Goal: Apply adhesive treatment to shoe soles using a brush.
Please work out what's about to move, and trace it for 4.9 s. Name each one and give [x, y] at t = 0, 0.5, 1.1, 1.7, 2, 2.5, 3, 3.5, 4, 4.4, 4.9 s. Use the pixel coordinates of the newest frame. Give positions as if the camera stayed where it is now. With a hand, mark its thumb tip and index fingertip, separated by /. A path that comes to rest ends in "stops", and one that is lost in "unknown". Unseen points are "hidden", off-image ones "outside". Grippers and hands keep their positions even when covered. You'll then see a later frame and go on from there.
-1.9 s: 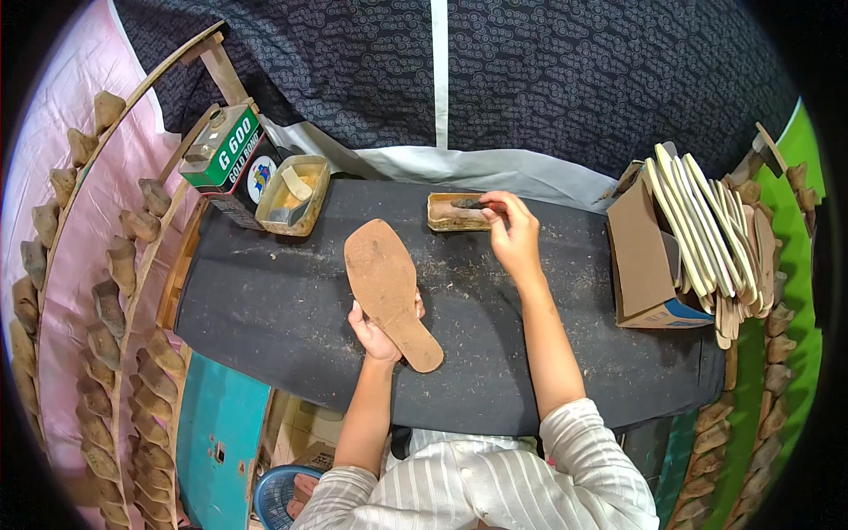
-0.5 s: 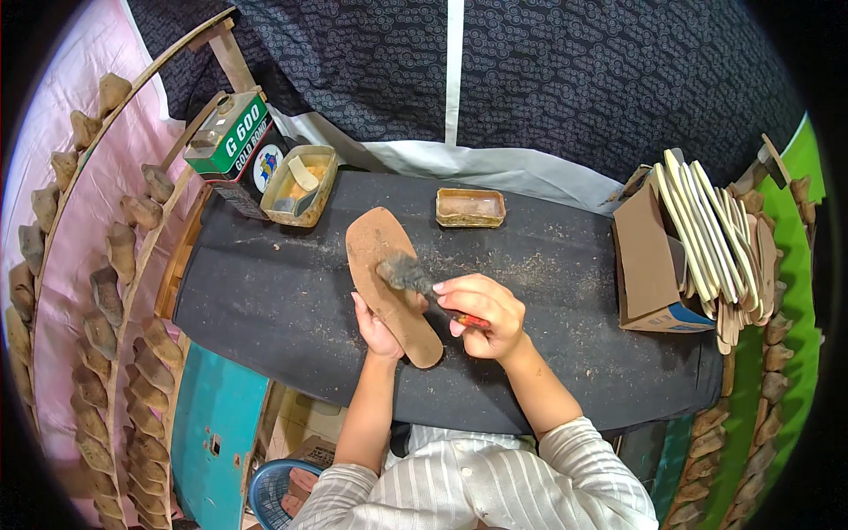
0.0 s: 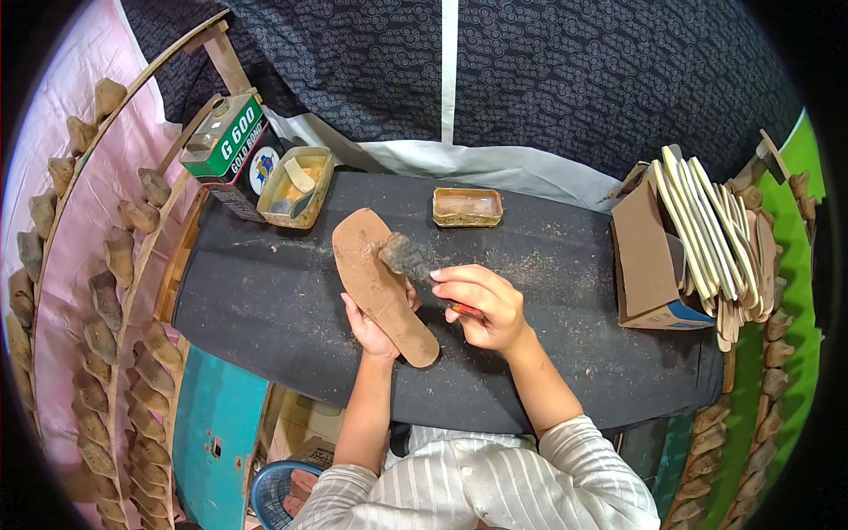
red-handled glue brush: [429, 274] [435, 277] [419, 316] [475, 232] [471, 204] [470, 203] [402, 313] [406, 330] [416, 344] [417, 328] [419, 338]
left hand: [338, 294]/[383, 265] [339, 293]/[383, 264] [330, 300]/[356, 264] [333, 297]/[378, 266] [346, 297]/[391, 269] [347, 296]/[392, 269] [352, 295]/[397, 275] [347, 292]/[403, 277] [345, 290]/[399, 276] [346, 289]/[401, 273] [337, 291]/[389, 273]
right hand: [442, 310]/[444, 293] [445, 306]/[444, 290] [449, 332]/[428, 321] [496, 251]/[482, 238] [483, 211]/[475, 200] [482, 223]/[474, 207] [417, 339]/[411, 320] [423, 356]/[417, 341] [435, 361]/[422, 351] [436, 351]/[425, 338] [444, 356]/[425, 346]

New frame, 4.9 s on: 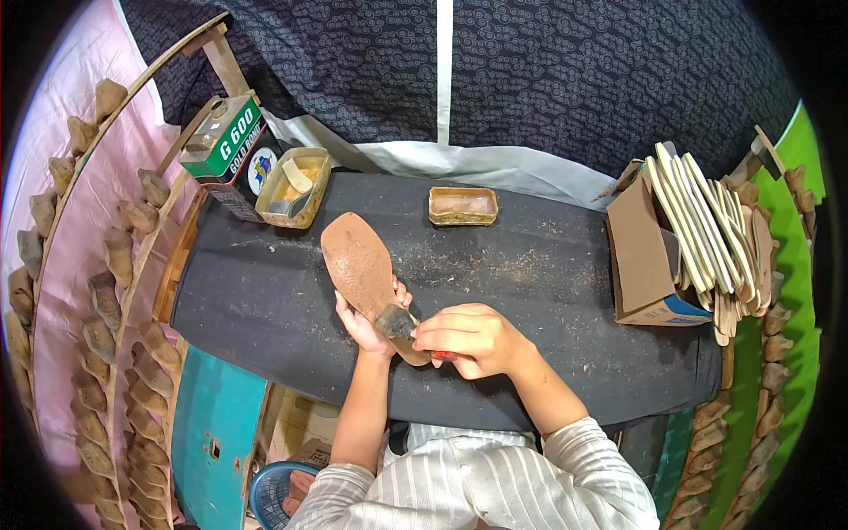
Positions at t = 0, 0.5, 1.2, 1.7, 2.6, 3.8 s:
brown shoe sole: [371, 286] [366, 286] [362, 285] [370, 270] [371, 270] [354, 278]
red-handled glue brush: [415, 334] [408, 339] [420, 345] [485, 198] [444, 290] [434, 350]
left hand: [333, 290]/[384, 272] [328, 293]/[378, 271] [324, 294]/[372, 268] [338, 283]/[376, 257] [349, 282]/[378, 258] [329, 292]/[355, 262]
right hand: [440, 353]/[421, 342] [437, 358]/[417, 348] [455, 352]/[431, 347] [503, 207]/[491, 191] [469, 310]/[452, 300] [457, 361]/[438, 357]

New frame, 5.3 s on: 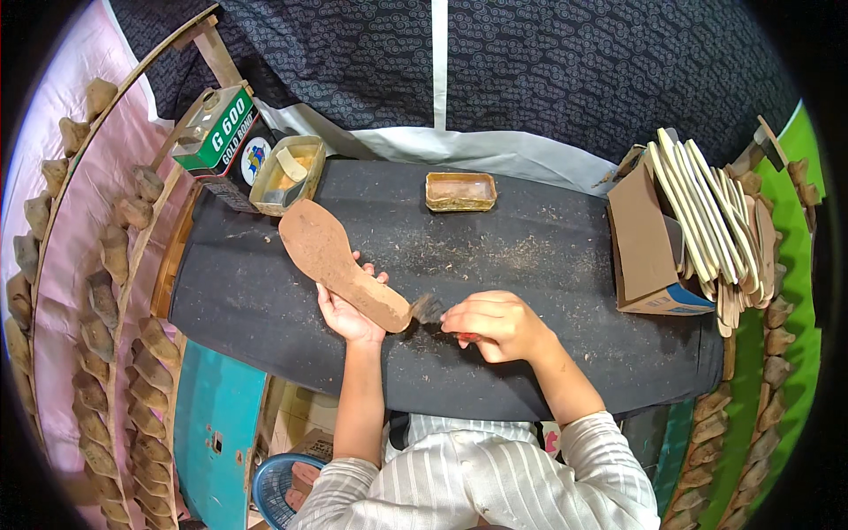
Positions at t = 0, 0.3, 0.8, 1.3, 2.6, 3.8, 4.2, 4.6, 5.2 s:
brown shoe sole: [339, 268] [342, 267] [339, 268] [352, 263] [360, 262] [361, 264] [362, 264] [359, 263] [372, 262]
red-handled glue brush: [444, 319] [440, 331] [448, 313] [454, 299] [444, 334] [441, 331] [441, 327] [434, 325] [439, 305]
left hand: [318, 285]/[337, 251] [319, 283]/[340, 250] [317, 284]/[338, 251] [327, 280]/[355, 253] [335, 276]/[368, 255] [337, 275]/[369, 254] [338, 275]/[371, 255] [336, 277]/[367, 255] [343, 277]/[373, 255]
right hand: [472, 336]/[450, 331] [466, 342]/[449, 336] [475, 328]/[457, 321] [473, 325]/[460, 313] [467, 347]/[448, 340] [469, 342]/[449, 338] [468, 339]/[449, 334] [467, 343]/[442, 339] [463, 326]/[449, 315]

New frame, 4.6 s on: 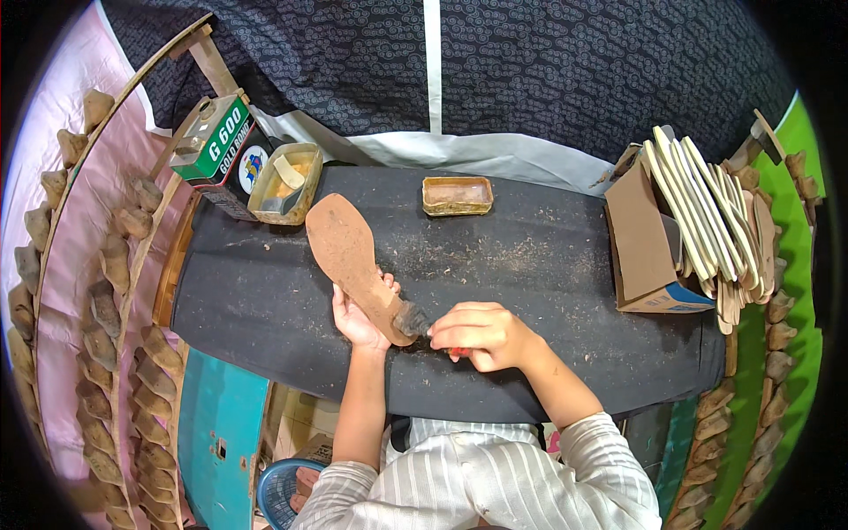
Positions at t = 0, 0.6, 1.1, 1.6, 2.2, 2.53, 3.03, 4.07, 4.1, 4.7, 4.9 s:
brown shoe sole: [356, 270] [369, 269] [380, 269] [378, 269] [374, 272] [369, 271] [368, 271] [393, 273] [395, 274] [409, 279] [410, 279]
red-handled glue brush: [431, 330] [435, 311] [432, 299] [435, 304] [431, 326] [427, 318] [424, 319] [456, 281] [462, 274] [479, 268] [501, 237]
left hand: [333, 285]/[364, 263] [341, 284]/[370, 262] [350, 282]/[377, 261] [347, 279]/[376, 260] [346, 281]/[378, 262] [342, 282]/[372, 265] [342, 281]/[374, 263] [361, 285]/[395, 268] [363, 286]/[399, 270] [377, 287]/[415, 276] [379, 284]/[417, 275]
right hand: [465, 347]/[439, 344] [460, 331]/[445, 321] [454, 326]/[441, 316] [458, 324]/[443, 317] [462, 335]/[441, 333] [452, 337]/[436, 331] [452, 333]/[435, 327] [477, 308]/[463, 299] [483, 303]/[470, 290] [502, 289]/[493, 273] [519, 259]/[510, 242]

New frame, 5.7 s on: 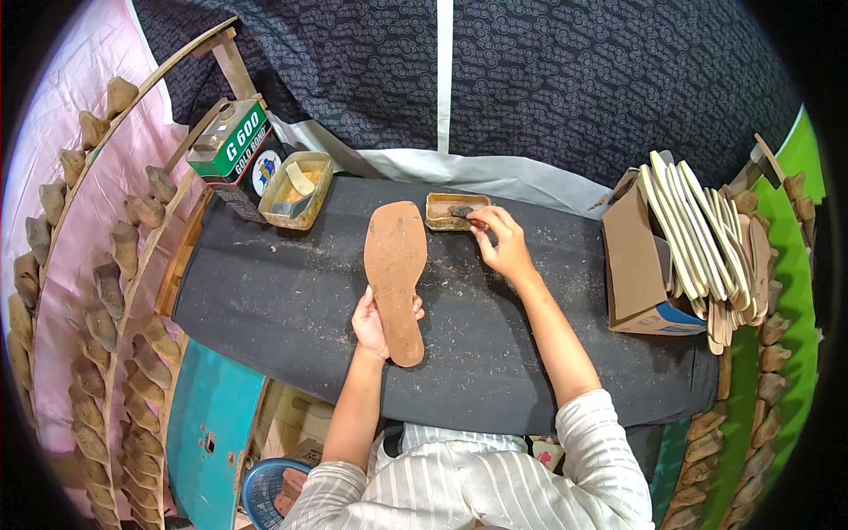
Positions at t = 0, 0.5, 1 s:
brown shoe sole: [395, 282] [396, 277] [406, 305]
left hand: [366, 286]/[402, 276] [369, 280]/[406, 272] [375, 316]/[391, 294]
right hand: [480, 227]/[474, 216] [462, 278]/[459, 269] [427, 311]/[422, 297]

